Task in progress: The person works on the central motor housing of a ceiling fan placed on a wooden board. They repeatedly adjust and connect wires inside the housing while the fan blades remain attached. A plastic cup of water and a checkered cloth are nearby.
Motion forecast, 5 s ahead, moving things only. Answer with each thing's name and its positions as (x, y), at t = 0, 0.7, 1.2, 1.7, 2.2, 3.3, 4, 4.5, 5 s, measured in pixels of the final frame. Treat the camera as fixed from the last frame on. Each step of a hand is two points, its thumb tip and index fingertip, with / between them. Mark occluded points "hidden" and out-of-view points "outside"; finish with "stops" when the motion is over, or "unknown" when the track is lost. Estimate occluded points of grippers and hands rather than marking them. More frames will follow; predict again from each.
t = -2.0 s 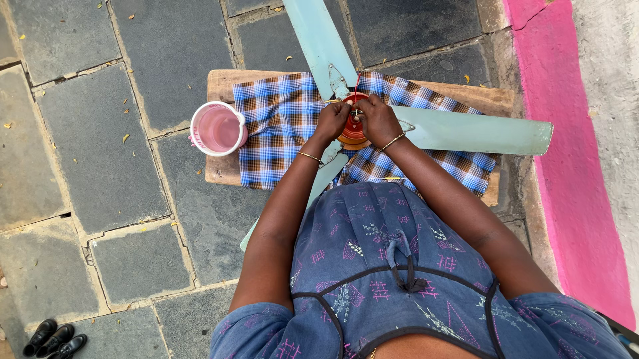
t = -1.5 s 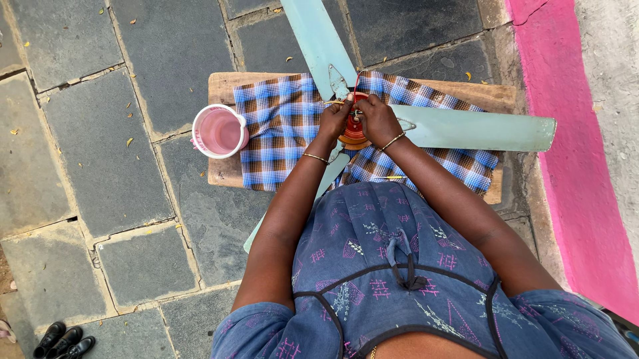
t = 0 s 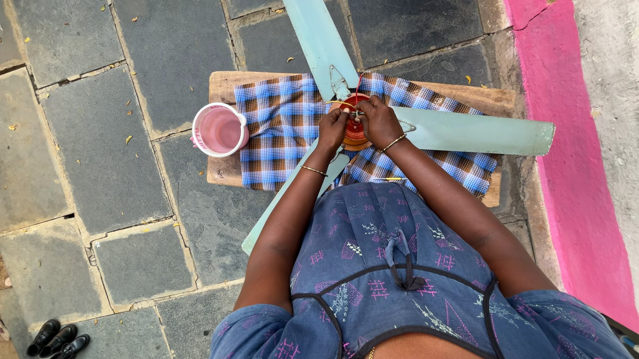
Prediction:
left hand: (346, 111)/(352, 119) (350, 115)/(351, 107) (351, 110)/(349, 107) (350, 119)/(346, 107) (352, 109)/(352, 110) (353, 110)/(352, 111) (352, 112)/(351, 112) stops

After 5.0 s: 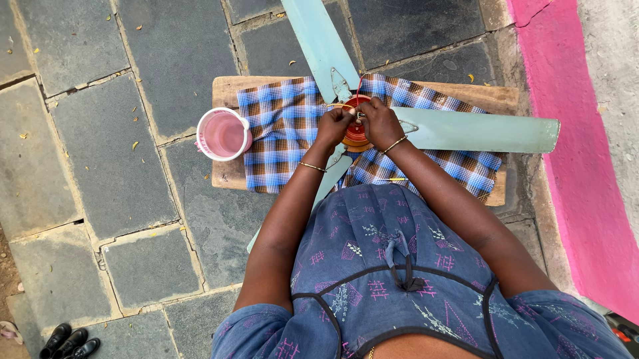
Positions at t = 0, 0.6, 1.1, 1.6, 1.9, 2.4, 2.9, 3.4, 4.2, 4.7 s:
metal bolt with nut: (358, 115) (358, 115) (356, 114) (357, 115) (359, 116) (360, 114) (363, 113) (365, 113) (377, 165) (377, 165)
left hand: (354, 113)/(353, 117) (349, 118)/(347, 108) (353, 122)/(351, 112) (354, 109)/(353, 113) (354, 113)/(354, 116) (355, 112)/(356, 110) (356, 110)/(356, 112) (358, 112)/(358, 112) (360, 120)/(356, 111) (353, 182)/(349, 176)
right hand: (364, 118)/(360, 109) (365, 118)/(360, 109) (363, 118)/(359, 109) (363, 118)/(360, 110) (364, 118)/(361, 109) (363, 116)/(360, 106) (370, 115)/(370, 108) (372, 115)/(374, 112) (382, 117)/(381, 115) (425, 168)/(423, 168)

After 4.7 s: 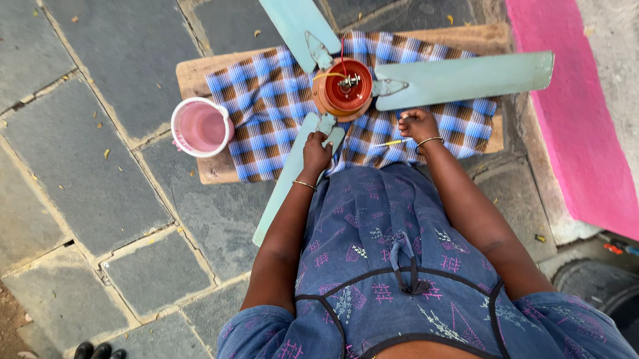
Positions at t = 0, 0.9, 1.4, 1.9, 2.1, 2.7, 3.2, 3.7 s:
small yellow screwdriver: (391, 143) (401, 156) (390, 154) (380, 152) stops
dark red rag: hidden (439, 152) (439, 152) (436, 145) (441, 147) (406, 137) (373, 128) (378, 128)
left hand: (331, 143)/(325, 137) (372, 189)/(369, 186) (370, 182)/(366, 182) (364, 181)/(363, 179) (361, 178)/(357, 179) (359, 140)/(329, 118) (366, 142)/(333, 118) (365, 144)/(333, 120)
right hand: (402, 115)/(401, 115) (408, 180)/(404, 176) (403, 168)/(398, 164) (427, 159)/(424, 155) (435, 163)/(435, 157) (365, 108)/(365, 100) (374, 117)/(368, 111) (383, 122)/(381, 124)

